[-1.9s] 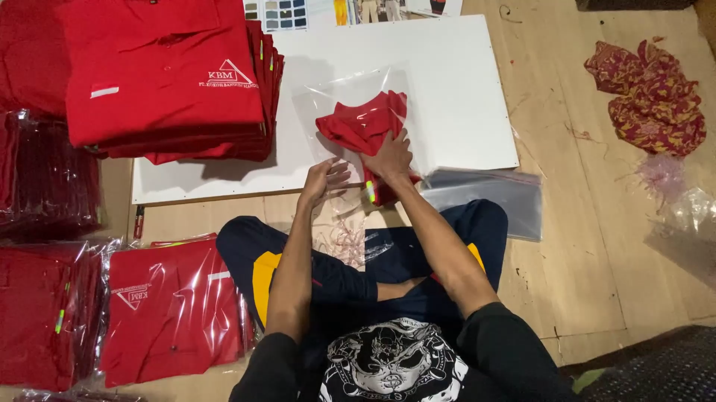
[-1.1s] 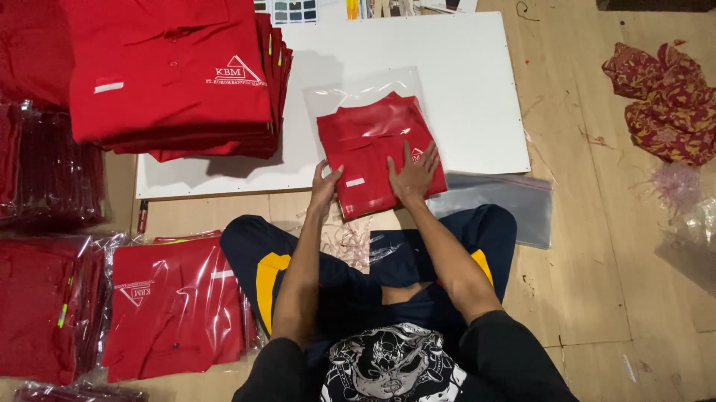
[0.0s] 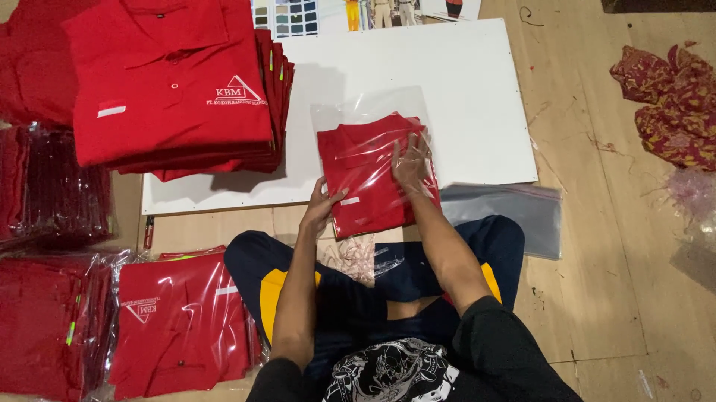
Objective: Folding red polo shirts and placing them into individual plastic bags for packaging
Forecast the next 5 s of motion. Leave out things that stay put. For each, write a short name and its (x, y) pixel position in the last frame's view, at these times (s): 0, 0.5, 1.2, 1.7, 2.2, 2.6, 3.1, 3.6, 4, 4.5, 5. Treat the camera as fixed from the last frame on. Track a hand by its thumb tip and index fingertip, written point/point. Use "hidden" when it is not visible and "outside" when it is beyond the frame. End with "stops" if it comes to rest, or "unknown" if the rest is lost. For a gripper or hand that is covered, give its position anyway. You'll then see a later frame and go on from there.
folded red polo shirt with reflective stripe: (377, 176) (381, 175) (375, 175) (376, 171) (375, 163) (374, 161) (373, 155) (369, 154) (365, 158) (376, 148) (369, 149)
left hand: (347, 190)/(331, 177) (344, 187)/(329, 176) (382, 215)/(377, 180) (395, 207)/(402, 188) (389, 214)/(406, 198) (317, 197)/(307, 203) (332, 193)/(336, 196) (331, 200)/(291, 182) (428, 218)/(432, 216) (433, 219)/(430, 186) (319, 196)/(323, 208)
right hand: (394, 141)/(410, 134) (362, 202)/(370, 180) (390, 207)/(390, 215) (386, 199)/(388, 203) (385, 190)/(385, 194) (384, 188)/(383, 194) (381, 184)/(384, 183) (373, 191)/(378, 184) (366, 194)/(377, 191) (374, 185)/(378, 183) (371, 188)/(374, 187)

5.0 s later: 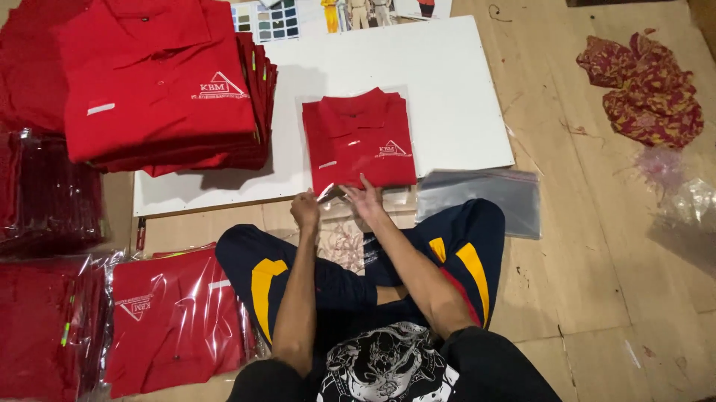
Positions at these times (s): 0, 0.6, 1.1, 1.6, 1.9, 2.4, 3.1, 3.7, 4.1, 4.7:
folded red polo shirt with reflective stripe: (358, 141) (351, 144) (351, 142) (353, 148) (351, 142) (356, 146) (356, 147) (360, 148) (359, 147) (362, 157)
clear plastic bag: (358, 147) (351, 152) (351, 151) (354, 156) (351, 152) (357, 152) (356, 154) (362, 155) (361, 154) (365, 162)
left hand: (312, 188)/(316, 200) (316, 188)/(308, 197) (316, 191)/(310, 197) (323, 202)/(321, 201) (319, 198)/(315, 189) (325, 197)/(328, 202) (321, 197)/(319, 199) (336, 202)/(333, 201) (324, 187)/(336, 200) (329, 193)/(318, 184)
right hand: (361, 178)/(364, 178) (369, 193)/(372, 191) (404, 191)/(399, 185) (399, 186)/(403, 191) (399, 182)/(403, 182) (383, 191)/(384, 194) (376, 190)/(382, 191) (369, 190)/(373, 194) (372, 176)/(380, 184) (375, 184)/(385, 187)

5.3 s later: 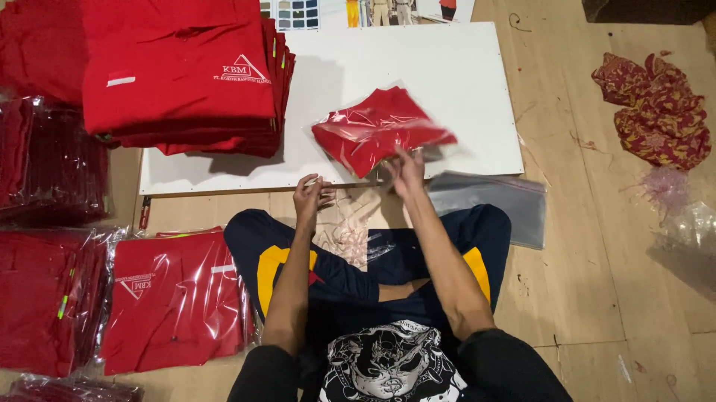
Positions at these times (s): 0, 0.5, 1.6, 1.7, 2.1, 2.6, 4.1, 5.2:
folded red polo shirt with reflective stripe: (380, 132) (371, 78) (364, 131) stops
clear plastic bag: (380, 138) (368, 87) (365, 140) (365, 140) (364, 142) (363, 140) (368, 137) (369, 140)
left hand: (319, 177)/(316, 176) (313, 180)/(312, 178) (319, 177)/(321, 176) (317, 178)/(317, 176) (316, 178)/(316, 180) (318, 177)/(315, 181) (316, 191)/(314, 191) (315, 195)/(317, 193)
right hand: (396, 144)/(417, 142) (372, 139)/(345, 113) (402, 206)/(400, 170) (399, 208)/(397, 172) (390, 208)/(392, 175) (388, 207)/(388, 176) (315, 201)/(313, 198) (336, 205)/(335, 209)

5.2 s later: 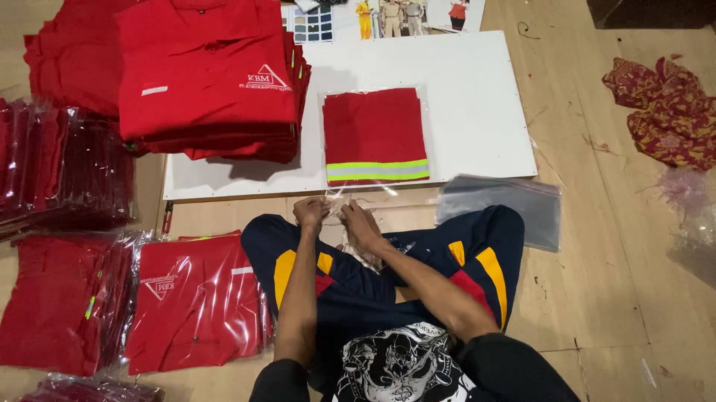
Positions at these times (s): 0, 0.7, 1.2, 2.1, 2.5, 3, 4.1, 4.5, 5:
left hand: (322, 201)/(324, 199) (316, 194)/(318, 194) (315, 194)/(316, 194) (313, 195)/(314, 194) (315, 194)/(313, 190) (307, 193)/(316, 184) (323, 188)/(323, 187) stops
right hand: (343, 211)/(342, 215) (380, 208)/(377, 204) (437, 192)/(426, 201) (473, 201)/(475, 208) (376, 246)/(376, 232) (409, 206)/(408, 204) (436, 179)/(428, 175) (434, 184)/(426, 175) (432, 185)/(429, 179)

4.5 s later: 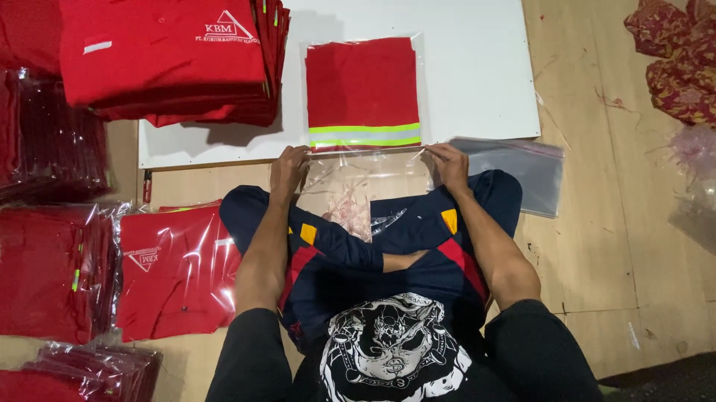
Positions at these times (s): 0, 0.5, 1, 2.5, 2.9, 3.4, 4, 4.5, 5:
right hand: (432, 157)/(423, 147) (430, 157)/(427, 151) (436, 157)/(431, 153) (440, 156)/(429, 151) (442, 148)/(433, 144) (432, 140)/(429, 138) (434, 137)/(432, 136) stops

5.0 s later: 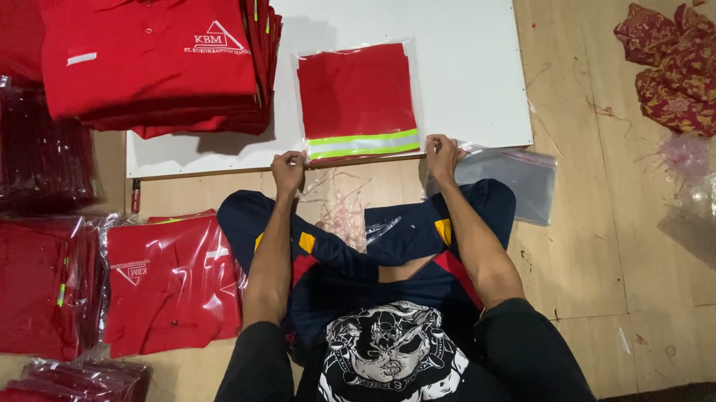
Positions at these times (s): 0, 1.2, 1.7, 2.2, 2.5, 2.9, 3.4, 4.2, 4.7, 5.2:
left hand: (304, 154)/(303, 156) (305, 143)/(305, 150) (303, 143)/(303, 148) (304, 143)/(303, 148) (307, 144)/(303, 144) (304, 145)/(303, 146) (304, 141)/(302, 143) (299, 144)/(297, 145) (295, 139)/(293, 143) (298, 143)/(297, 149)
right hand: (429, 141)/(429, 138) (427, 133)/(429, 135) (428, 134)/(427, 137) (426, 135)/(426, 136) (422, 128)/(422, 124) (357, 151)/(347, 132) (333, 152)/(328, 134) (345, 160)/(342, 117) (389, 133)/(386, 127) (394, 136)/(389, 130)

